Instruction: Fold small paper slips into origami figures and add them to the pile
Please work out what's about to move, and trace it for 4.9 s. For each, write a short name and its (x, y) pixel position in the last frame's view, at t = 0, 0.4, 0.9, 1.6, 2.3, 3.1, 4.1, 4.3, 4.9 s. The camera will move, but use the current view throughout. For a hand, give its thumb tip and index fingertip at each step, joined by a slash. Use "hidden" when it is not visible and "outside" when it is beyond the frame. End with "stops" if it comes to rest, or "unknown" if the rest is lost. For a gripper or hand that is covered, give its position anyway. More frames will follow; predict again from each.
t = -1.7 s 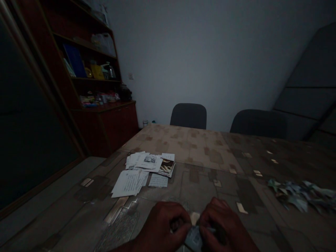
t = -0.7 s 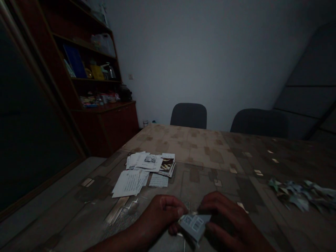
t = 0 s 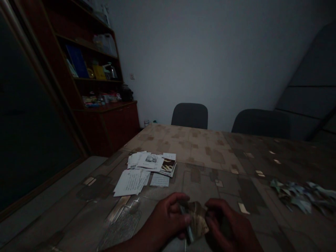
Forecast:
folded printed paper slip: (195, 220) (188, 232) (192, 228) (198, 215) (197, 217) (197, 222) (197, 227) (197, 225) (196, 213)
left hand: (192, 216)/(190, 201) (187, 218)/(188, 202) (188, 220)/(188, 198) (193, 234)/(190, 226) (193, 221)/(183, 223) (192, 225)/(183, 221) (199, 226)/(192, 228) (196, 221)/(191, 229) (188, 211)/(190, 226)
right hand: (210, 218)/(204, 211) (202, 234)/(191, 219) (206, 226)/(199, 223) (208, 223)/(208, 230) (203, 223)/(208, 235) (203, 222)/(210, 236) (199, 219)/(207, 233) (199, 220)/(204, 233) (202, 218)/(209, 229)

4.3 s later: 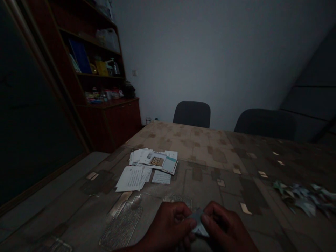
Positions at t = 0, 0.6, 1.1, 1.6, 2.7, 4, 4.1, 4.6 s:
folded printed paper slip: (199, 223) (198, 212) (190, 203) (193, 215) (211, 196) (200, 217) stops
left hand: (197, 219)/(192, 226) (190, 209)/(191, 223) (184, 200)/(184, 211) (194, 225)/(194, 228) (179, 208)/(179, 207) (196, 215)/(188, 220) (193, 208)/(188, 216) (194, 207)/(193, 217)
right hand: (201, 218)/(205, 231) (204, 216)/(211, 228) (216, 203)/(222, 215) (204, 222)/(208, 232) (221, 201)/(232, 215) (205, 211)/(213, 226) (207, 211)/(214, 225) (215, 229)/(209, 230)

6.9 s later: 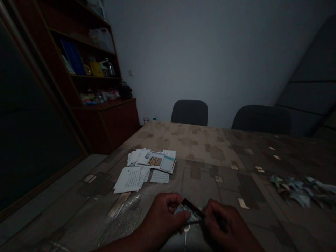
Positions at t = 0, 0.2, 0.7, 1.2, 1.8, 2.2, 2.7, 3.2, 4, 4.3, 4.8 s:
folded printed paper slip: (190, 213) (186, 208) (189, 211) (194, 203) (199, 198) (194, 216) (195, 218) (196, 220) stops
left hand: (189, 213)/(186, 212) (185, 209)/(183, 208) (191, 222)/(189, 220) (185, 211)/(180, 211) (178, 190)/(177, 195) (186, 214)/(190, 199) (188, 223)/(195, 206) (190, 217)/(189, 216) (187, 211)/(193, 209) (189, 213)/(187, 218) (190, 214)/(185, 221)
right hand: (205, 219)/(211, 227) (210, 209)/(217, 220) (200, 215)/(207, 226) (204, 208)/(213, 220) (212, 202)/(220, 216) (207, 218)/(214, 231) (216, 227)/(207, 217) (217, 227)/(211, 231) (214, 229)/(211, 231) (212, 226)/(209, 229) (215, 230)/(209, 230)

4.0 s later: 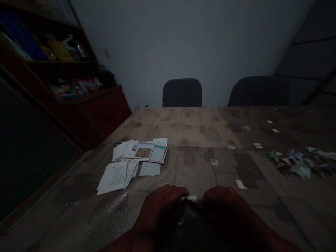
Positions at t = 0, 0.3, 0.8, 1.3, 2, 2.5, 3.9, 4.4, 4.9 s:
left hand: (181, 201)/(187, 198) (183, 202)/(182, 208) (184, 203)/(180, 210) (183, 203)/(181, 210) (184, 202)/(181, 207) (190, 203)/(182, 208) (186, 205)/(183, 205) (185, 204)/(184, 202) (187, 213)/(191, 212)
right hand: (211, 212)/(208, 215) (209, 209)/(206, 213) (212, 213)/(206, 214) (211, 211)/(206, 214) (211, 200)/(214, 214) (209, 229)/(197, 220) (221, 224)/(205, 211) (216, 222)/(199, 210) (219, 219)/(201, 212)

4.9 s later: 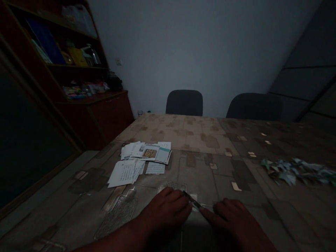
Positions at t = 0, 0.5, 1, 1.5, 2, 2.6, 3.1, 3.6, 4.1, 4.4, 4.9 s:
folded printed paper slip: (194, 203) (191, 203) (188, 204) (188, 204) (189, 203) (189, 202) (182, 204) (183, 196) (183, 191) (184, 193) (185, 202)
left hand: (188, 209)/(192, 208) (189, 217)/(199, 212) (174, 222)/(184, 218) (174, 220)/(185, 220) (174, 219)/(182, 219) (180, 212)/(183, 209) (185, 213)/(184, 205) (180, 196)/(179, 200) (176, 194)/(178, 185) (175, 198)/(180, 193) (177, 198)/(179, 205)
right hand: (216, 218)/(201, 210) (207, 218)/(196, 209) (207, 222)/(198, 211) (200, 220)/(190, 213) (220, 220)/(205, 211) (198, 208)/(196, 201) (196, 207)/(194, 205) (187, 197)/(192, 206) (192, 190)/(192, 191) (193, 192)/(192, 187) (192, 194)/(195, 203)

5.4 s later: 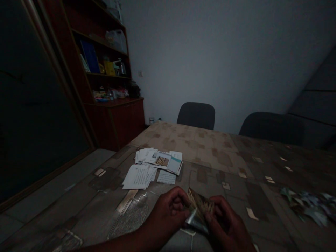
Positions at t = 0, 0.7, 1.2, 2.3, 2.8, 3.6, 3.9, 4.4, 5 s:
folded printed paper slip: (198, 211) (199, 211) (196, 208) (197, 207) (202, 197) (199, 204) (199, 208) (194, 216) (194, 227)
left hand: (193, 215)/(188, 207) (189, 229)/(197, 213) (194, 214)/(187, 213) (192, 212)/(186, 195) (188, 206)/(186, 188) (188, 214)/(190, 213) (191, 212)/(188, 210) (190, 200)/(182, 196) (193, 250)/(194, 221)
right hand: (206, 210)/(204, 210) (210, 216)/(205, 218) (204, 214)/(209, 224) (205, 209)/(205, 200) (212, 199)/(213, 197) (208, 214)/(207, 217) (205, 213)/(208, 223) (212, 208)/(203, 194) (202, 229)/(201, 234)

